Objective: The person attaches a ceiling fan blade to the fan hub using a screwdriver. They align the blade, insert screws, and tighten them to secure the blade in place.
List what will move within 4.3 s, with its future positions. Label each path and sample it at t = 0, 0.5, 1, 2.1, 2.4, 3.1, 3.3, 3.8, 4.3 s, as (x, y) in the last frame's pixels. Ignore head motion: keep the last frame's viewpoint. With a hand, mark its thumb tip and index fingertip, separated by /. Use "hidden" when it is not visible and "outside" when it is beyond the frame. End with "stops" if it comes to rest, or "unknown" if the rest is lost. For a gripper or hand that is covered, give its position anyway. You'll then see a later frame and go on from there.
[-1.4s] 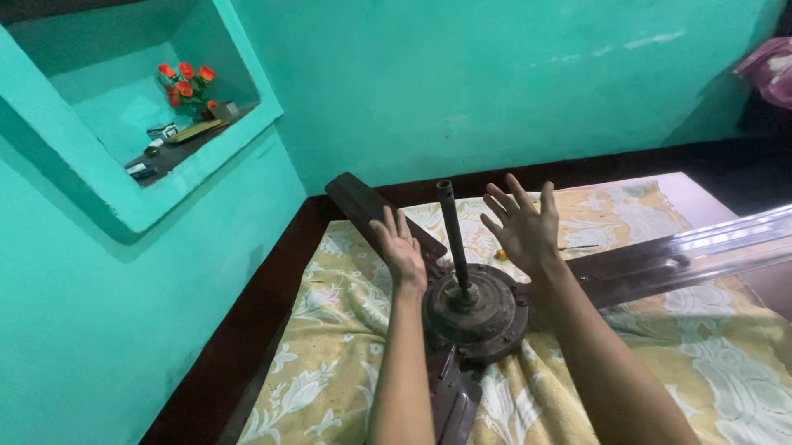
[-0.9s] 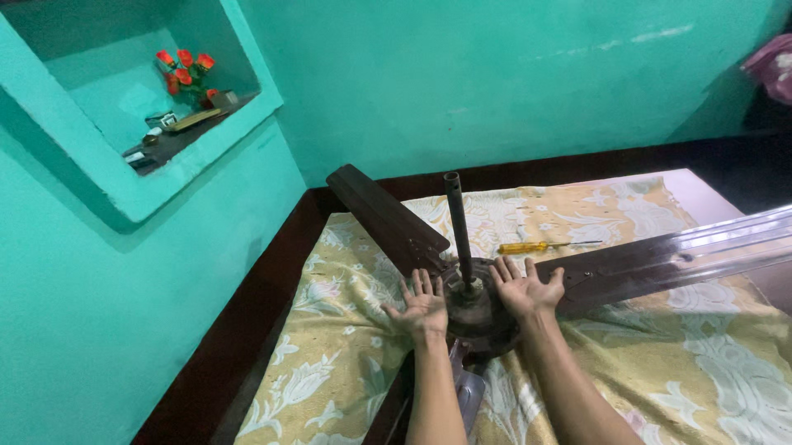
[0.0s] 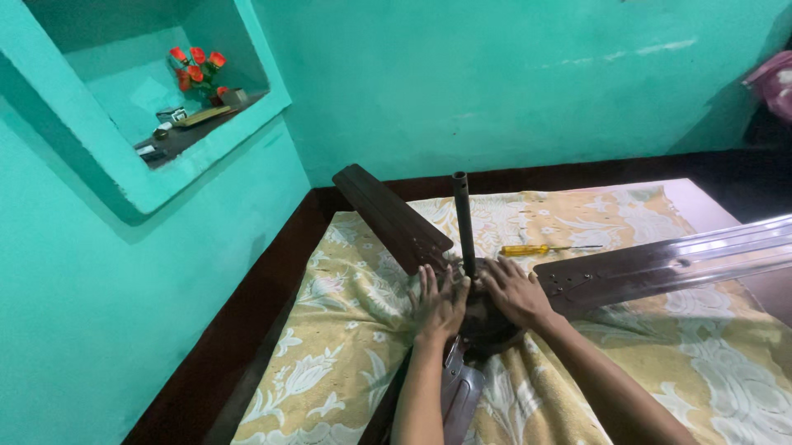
left hand: (466, 280)/(453, 268) (425, 252)/(448, 277) (434, 272)/(445, 297) (440, 274)/(458, 310) (442, 273)/(456, 305) (431, 259)/(442, 299) (435, 279)/(453, 305) (440, 279)/(454, 300) (445, 280)/(459, 295)
right hand: (483, 274)/(490, 251) (498, 243)/(503, 283) (506, 253)/(503, 295) (507, 255)/(504, 297) (498, 256)/(497, 295) (521, 241)/(504, 287) (520, 257)/(503, 304) (503, 263)/(498, 304) (500, 266)/(496, 297)

